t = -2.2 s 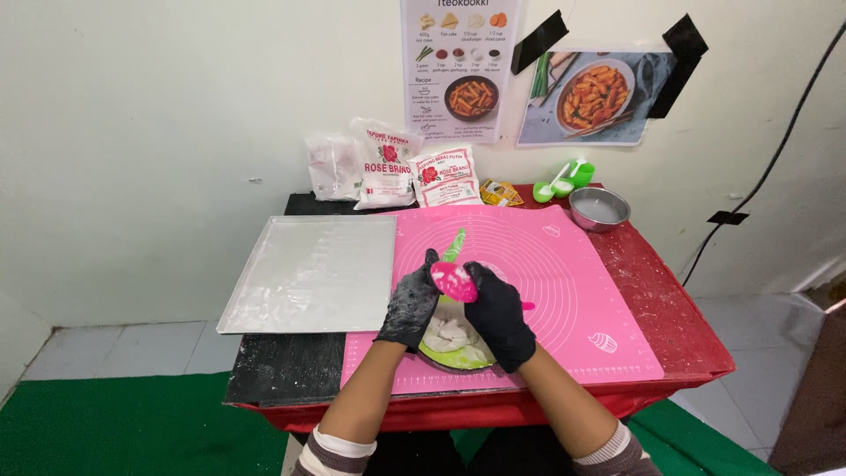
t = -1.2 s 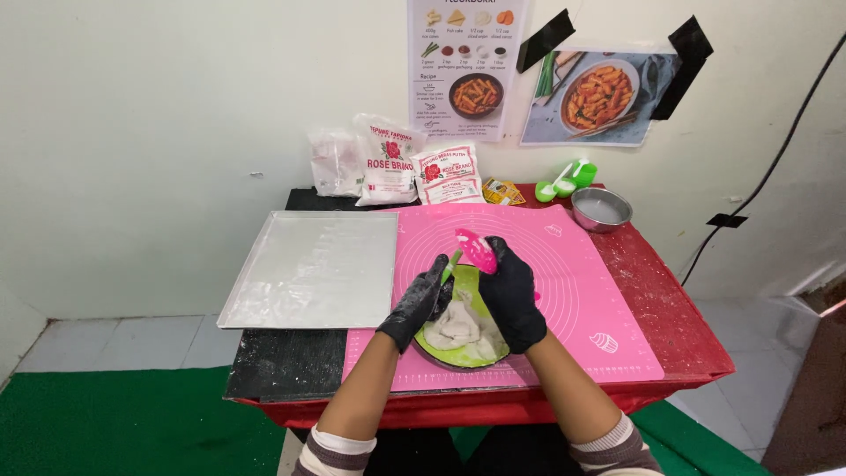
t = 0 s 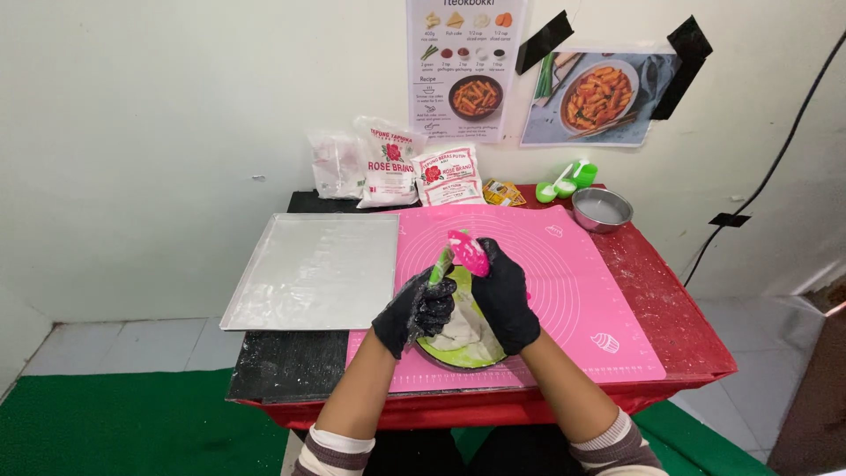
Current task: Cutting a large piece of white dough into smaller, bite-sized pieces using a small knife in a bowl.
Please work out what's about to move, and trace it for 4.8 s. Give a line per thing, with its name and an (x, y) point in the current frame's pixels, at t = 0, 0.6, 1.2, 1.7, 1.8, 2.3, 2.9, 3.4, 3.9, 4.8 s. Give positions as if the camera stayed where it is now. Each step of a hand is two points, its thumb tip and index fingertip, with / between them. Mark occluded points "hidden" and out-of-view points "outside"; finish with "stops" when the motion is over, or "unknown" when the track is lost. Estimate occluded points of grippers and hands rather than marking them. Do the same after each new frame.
pink plastic rice paddle: (472, 257) (468, 255) (476, 249) (476, 258) (475, 261) (457, 291) (463, 286) (467, 284) (473, 264) (504, 254)
small green-handled knife: (435, 276) (443, 280) (447, 276) (438, 283) (439, 282) (445, 262) (447, 263) (437, 273) (447, 278) (456, 265)
left hand: (440, 262)/(425, 295) (442, 261)/(436, 297) (446, 275)/(445, 272) (425, 249)/(466, 283) (443, 265)/(473, 296) (435, 249)/(469, 283) (437, 276)/(448, 286) (433, 266)/(426, 299) (446, 291)/(452, 284) (438, 264)/(471, 293)
right hand: (477, 265)/(474, 241) (482, 266)/(482, 236) (488, 260)/(485, 237) (473, 268)/(470, 244) (466, 271)/(470, 248) (467, 294)/(465, 268) (473, 293)/(471, 265) (477, 293)/(478, 265) (457, 283)/(484, 252) (503, 256)/(502, 250)

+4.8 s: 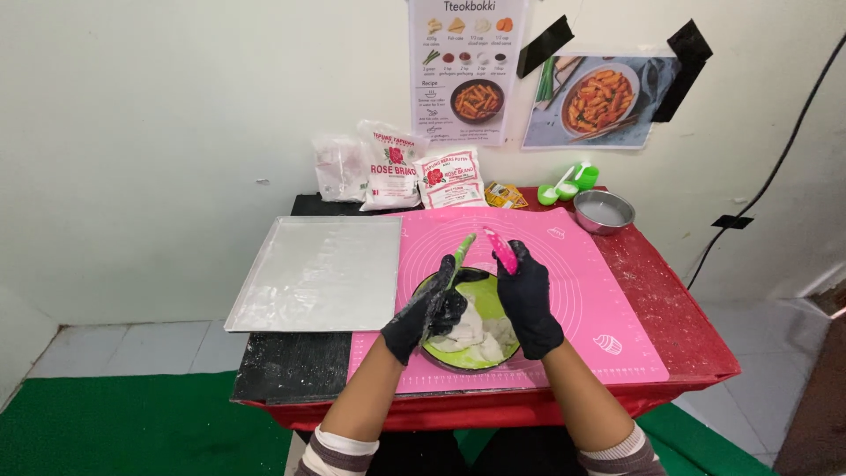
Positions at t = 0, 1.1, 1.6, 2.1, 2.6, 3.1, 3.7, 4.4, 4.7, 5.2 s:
pink plastic rice paddle: (504, 254) (469, 293) (466, 293) (496, 269) (498, 266) (527, 245) (577, 225) (558, 233) (516, 244) (468, 225)
small green-handled knife: (455, 264) (443, 262) (447, 263) (445, 261) (446, 245) (433, 259) (495, 230) (543, 256) (542, 253) (541, 248)
left hand: (437, 264)/(470, 292) (455, 240)/(468, 255) (442, 262)/(446, 280) (463, 261)/(461, 263) (448, 253)/(458, 252) (434, 254)/(444, 252) (500, 207)/(484, 207) (526, 245)/(511, 231) (498, 224)/(492, 210) (449, 250)/(448, 265)
right hand: (502, 256)/(502, 250) (474, 299)/(475, 275) (474, 298)/(475, 276) (485, 286)/(484, 286) (487, 292)/(489, 285) (529, 255)/(516, 243) (550, 231)/(548, 216) (551, 228)/(561, 214) (517, 243)/(520, 229) (474, 258)/(468, 247)

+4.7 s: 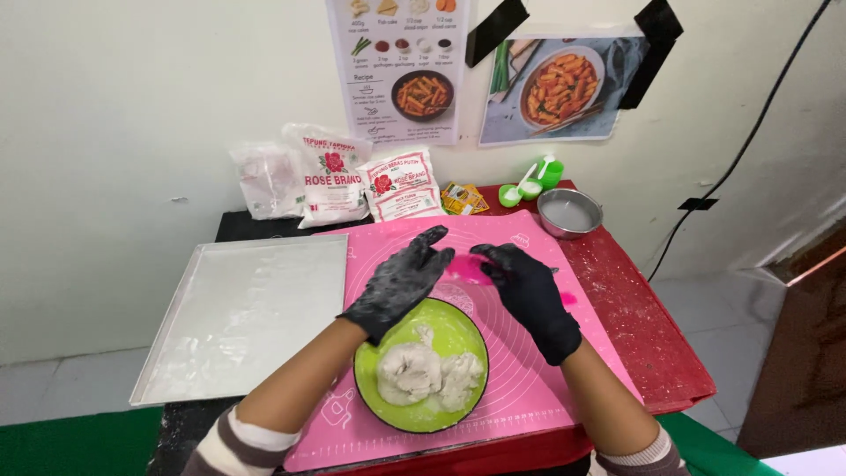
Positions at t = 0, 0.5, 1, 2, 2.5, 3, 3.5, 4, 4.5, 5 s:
pink plastic rice paddle: (473, 270) (416, 255) (404, 270) (388, 288) (386, 294) (388, 300) (379, 298) (380, 300) (416, 287) (415, 319)
left hand: (449, 255)/(443, 233) (396, 287)/(396, 303) (398, 313)/(394, 287) (392, 313)/(401, 314) (388, 316)/(398, 311) (397, 327)/(395, 305) (385, 310)/(399, 311) (388, 322)/(392, 310) (396, 314)/(402, 306) (393, 318)/(406, 309)
right hand: (474, 268)/(477, 252) (424, 296)/(415, 287) (419, 283)/(415, 270) (405, 312)/(400, 283) (406, 317)/(399, 305) (406, 317)/(399, 291) (405, 314)/(396, 292) (404, 320)/(382, 293) (404, 313)/(404, 299) (393, 333)/(378, 314)

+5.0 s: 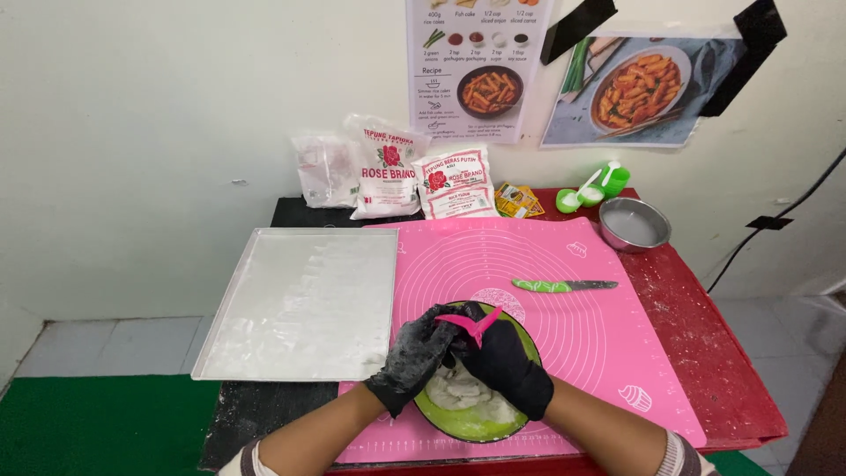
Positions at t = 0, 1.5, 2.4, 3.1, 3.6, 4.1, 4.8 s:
pink plastic rice paddle: (473, 325) (451, 304) (448, 276) (444, 265) (454, 264) (446, 266) (417, 269)
small green-handled knife: (564, 286) (564, 286) (564, 286) (571, 273) (551, 256) (552, 253) (518, 247)
green bowl with white dough: (473, 379) (473, 379) (473, 354) (479, 322) stops
left hand: (451, 322)/(464, 314) (405, 266)/(446, 277) (438, 320)/(431, 302) (445, 284)/(434, 282) (411, 278)/(440, 279) (438, 300)/(444, 295) (425, 291)/(437, 290)
right hand: (451, 338)/(437, 317) (491, 307)/(491, 289) (489, 301)/(494, 298) (530, 296)/(524, 288) (553, 287)/(571, 274) (546, 260)/(559, 246) (531, 257)/(517, 251)

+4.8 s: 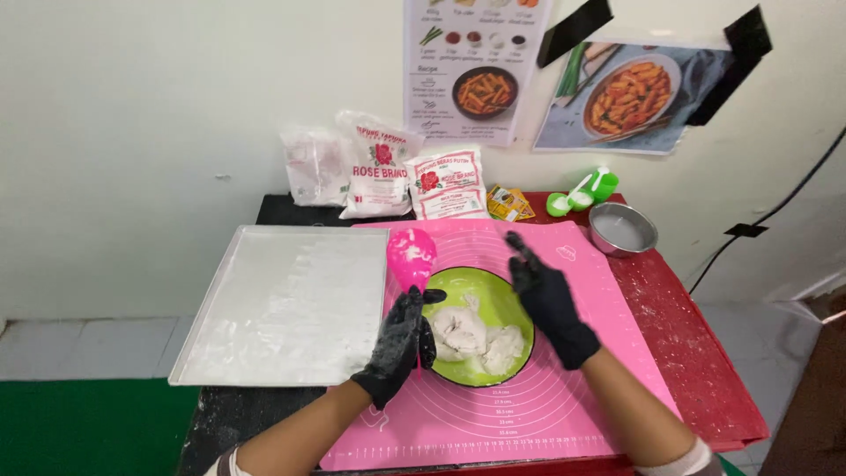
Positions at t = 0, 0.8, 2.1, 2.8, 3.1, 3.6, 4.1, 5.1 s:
pink plastic rice paddle: (412, 270) (446, 283) (436, 283) (438, 284) (439, 285) (434, 287) (431, 274) (428, 282)
small green-handled knife: (520, 251) (455, 308) (441, 306) (439, 311) (443, 307) (457, 292) (448, 302) (473, 287)
left hand: (420, 293)/(431, 292) (432, 328)/(428, 328) (420, 300)/(411, 331) (418, 305)/(413, 337) (419, 297)/(409, 338) (418, 294)/(409, 330) (414, 290)/(417, 321) (412, 298)/(417, 306)
right hand: (527, 261)/(514, 254) (473, 345)/(462, 320) (474, 333)/(454, 312) (470, 338)/(451, 314) (470, 347)/(468, 321) (488, 334)/(490, 314) (482, 340)/(486, 324) (496, 322)/(500, 309)

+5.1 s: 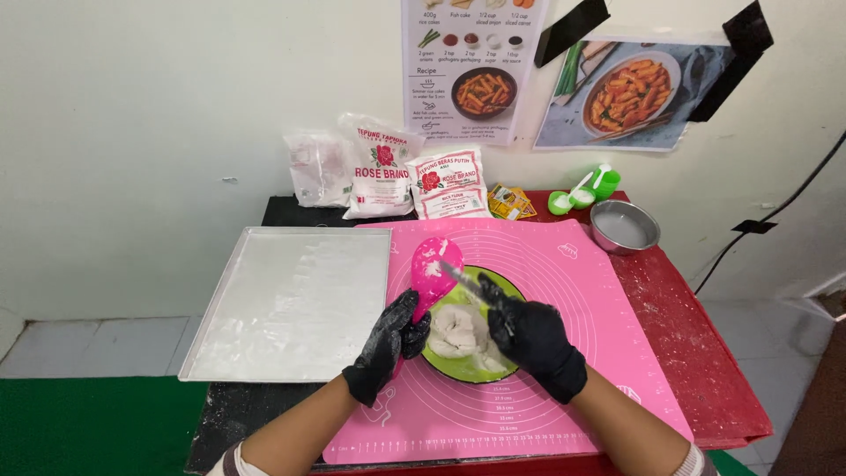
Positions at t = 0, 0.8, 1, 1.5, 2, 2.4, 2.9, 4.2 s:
pink plastic rice paddle: (430, 282) (430, 279) (433, 282) (437, 286) (437, 289) (437, 292) (445, 306) (448, 299)
small green-handled knife: (472, 286) (458, 330) (464, 319) (469, 315) (485, 295) stops
left hand: (414, 298)/(419, 306) (409, 303)/(419, 300) (409, 304)/(419, 292) (416, 313)/(423, 299) (415, 317)/(419, 302) (418, 326)/(421, 308) (421, 325)/(422, 311) (437, 319)/(434, 302)
right hand: (497, 320)/(501, 307) (470, 346)/(475, 322) (476, 337)/(480, 316) (479, 336)/(485, 313) (496, 318)/(503, 298) (488, 327)/(497, 302) (492, 324)/(499, 304) (492, 322)/(501, 302)

